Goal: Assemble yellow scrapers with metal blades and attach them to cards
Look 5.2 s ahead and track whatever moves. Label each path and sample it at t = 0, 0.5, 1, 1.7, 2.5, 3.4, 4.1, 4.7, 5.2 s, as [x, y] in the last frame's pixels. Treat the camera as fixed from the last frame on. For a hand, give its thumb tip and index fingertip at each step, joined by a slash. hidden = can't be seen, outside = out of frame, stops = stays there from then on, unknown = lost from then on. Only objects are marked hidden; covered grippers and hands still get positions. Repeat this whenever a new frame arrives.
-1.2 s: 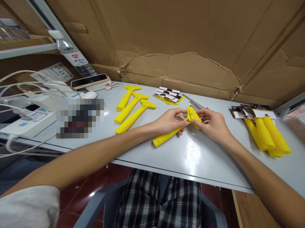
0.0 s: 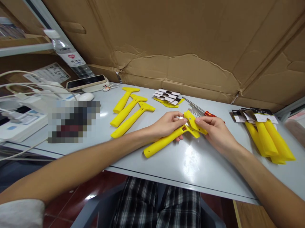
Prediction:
yellow scraper handle: [171, 137] [163, 120] [168, 132] [168, 137] [167, 141] [164, 141] [163, 137] stops
yellow clamp plate: [194, 123] [201, 127] [199, 135] [199, 135] [199, 135] hidden [197, 133] [198, 132] [204, 123]
metal scraper blade: [181, 118] [183, 104] [192, 121] [193, 115] [189, 119] [188, 120] [187, 117] [185, 114] [188, 116]
left hand: [190, 119]/[187, 122] [175, 101]/[172, 104] [187, 116]/[183, 115] [190, 124]/[189, 120] [190, 122]/[187, 123] [189, 121]/[188, 123] [184, 116]/[184, 118] [183, 113]/[184, 114] [183, 114]/[183, 115]
right hand: [195, 120]/[192, 123] [195, 121]/[196, 122] [200, 116]/[198, 119] [195, 119]/[196, 120] [193, 123]/[191, 121] [190, 126]/[191, 122] [197, 134]/[196, 130] [201, 136]/[199, 130] [209, 129]/[207, 123]

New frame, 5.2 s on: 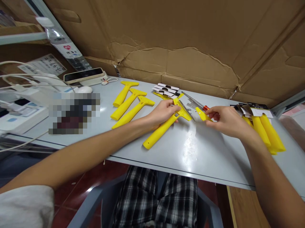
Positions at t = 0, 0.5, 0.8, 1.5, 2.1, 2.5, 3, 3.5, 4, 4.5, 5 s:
yellow scraper handle: [163, 128] [164, 127] [164, 127] [171, 132] [170, 135] [170, 136] [172, 136] [171, 135] [170, 141] [168, 141] [166, 133]
yellow clamp plate: [203, 115] [201, 120] [206, 121] stops
metal scraper blade: [187, 110] [191, 122] [189, 122] [191, 110] [188, 111] [186, 111] [188, 111] [193, 116] [197, 125] [196, 129] [184, 111]
left hand: [182, 108]/[182, 109] [182, 108]/[181, 109] [181, 106]/[180, 108] [189, 111]/[189, 111] [190, 113]/[188, 114] [189, 112]/[186, 113] [190, 114]/[188, 115] [190, 115]/[189, 114] [193, 120]/[191, 123] [198, 125]/[191, 129] [184, 109]/[184, 112]
right hand: [207, 122]/[205, 117] [203, 125]/[202, 121] [191, 125]/[194, 125] [195, 113]/[195, 119] [195, 116]/[196, 120] [191, 116]/[193, 118] [192, 113]/[194, 119] [201, 112]/[203, 110] [197, 117]/[193, 118] [195, 118]/[192, 120] [185, 122]/[185, 121]

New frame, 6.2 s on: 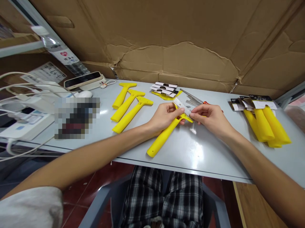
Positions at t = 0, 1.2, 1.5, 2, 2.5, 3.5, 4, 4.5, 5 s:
yellow scraper handle: [167, 133] [181, 134] [179, 132] [178, 132] [180, 132] stops
yellow clamp plate: [201, 116] [201, 116] [201, 116] [202, 116] [205, 118] [207, 121] [205, 122] [205, 122] [203, 119]
left hand: [185, 109]/[183, 112] [180, 106]/[181, 109] [178, 103]/[178, 107] [178, 104]/[179, 106] [180, 103]/[181, 107] [179, 101]/[182, 106] stops
right hand: [188, 115]/[191, 115] [192, 112]/[193, 108] [202, 109]/[203, 109] [204, 119]/[203, 116] [206, 121]/[205, 118] [209, 126]/[208, 121] [210, 127]/[212, 124] [210, 127]/[210, 125] [210, 122]/[210, 122]

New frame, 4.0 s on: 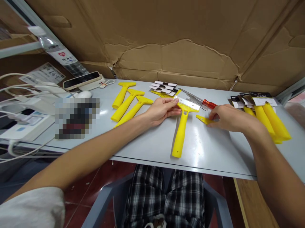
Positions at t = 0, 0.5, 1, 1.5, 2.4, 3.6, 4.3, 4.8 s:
yellow clamp plate: [204, 120] [204, 120] [203, 116] [203, 117] [209, 105] [187, 107] [187, 109] [187, 111]
left hand: [179, 99]/[181, 104] [179, 100]/[180, 104] [178, 99]/[180, 103] [178, 99]/[180, 103] [179, 99]/[181, 103] [182, 103]/[182, 107] [183, 104]/[183, 107] [184, 105]/[184, 108]
right hand: [210, 125]/[212, 122] [210, 125]/[210, 123] [210, 120]/[210, 120] [207, 121]/[204, 112] [212, 104]/[211, 107] [200, 102]/[200, 102] [192, 110]/[193, 108] [191, 112]/[193, 109]

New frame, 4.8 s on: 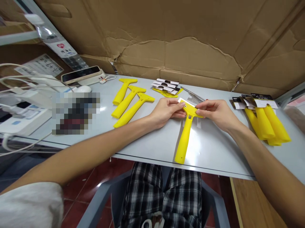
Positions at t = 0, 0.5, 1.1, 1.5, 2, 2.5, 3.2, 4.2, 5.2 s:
yellow scraper handle: [185, 134] [186, 132] [191, 131] [192, 130] [191, 130] [190, 132] [189, 134] [178, 116] [166, 119]
yellow clamp plate: [192, 110] [190, 106] [191, 105] [191, 104] [190, 105] [190, 106] [192, 108] [188, 108] [186, 97]
metal scraper blade: [189, 103] [189, 102] [191, 100] [191, 100] [191, 100] [191, 101] [192, 102] [191, 104] [190, 94]
left hand: [187, 104]/[187, 107] [184, 101]/[183, 104] [184, 102]/[185, 98] [183, 102]/[184, 97] [183, 103]/[181, 95] [182, 102]/[182, 95] [184, 104]/[185, 109] [185, 117]/[189, 108] [186, 110]/[181, 108]
right hand: [194, 112]/[195, 109] [198, 107]/[197, 104] [199, 104]/[202, 101] [199, 104]/[201, 102] [198, 103]/[200, 103] [199, 106]/[201, 100] [197, 109]/[197, 104] [190, 113]/[191, 103] [198, 110]/[195, 108]

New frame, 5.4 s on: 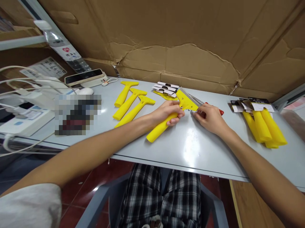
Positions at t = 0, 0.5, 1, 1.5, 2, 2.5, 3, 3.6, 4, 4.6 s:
yellow clamp plate: [187, 101] [187, 101] [187, 105] [188, 106] [188, 106] [188, 104] [188, 106] [188, 107] [187, 106] [184, 100]
small metal screw: hidden [194, 115] [195, 113] [193, 114] [193, 114] [193, 110] [193, 112] [193, 112] [193, 112] [189, 105]
left hand: [184, 113]/[179, 111] [183, 114]/[174, 110] [186, 118]/[180, 114] [187, 120]/[181, 118] [186, 120]/[182, 117] [183, 115]/[179, 113] [181, 117]/[175, 117] [182, 117]/[179, 116] [183, 119]/[184, 116] [180, 111]/[177, 109]
right hand: [195, 114]/[194, 114] [198, 116]/[194, 118] [197, 114]/[197, 114] [195, 114]/[196, 115] [194, 113]/[198, 113] [198, 110]/[195, 107] [202, 116]/[195, 109] [201, 115]/[195, 110] [194, 114]/[195, 109] [204, 105]/[207, 101]

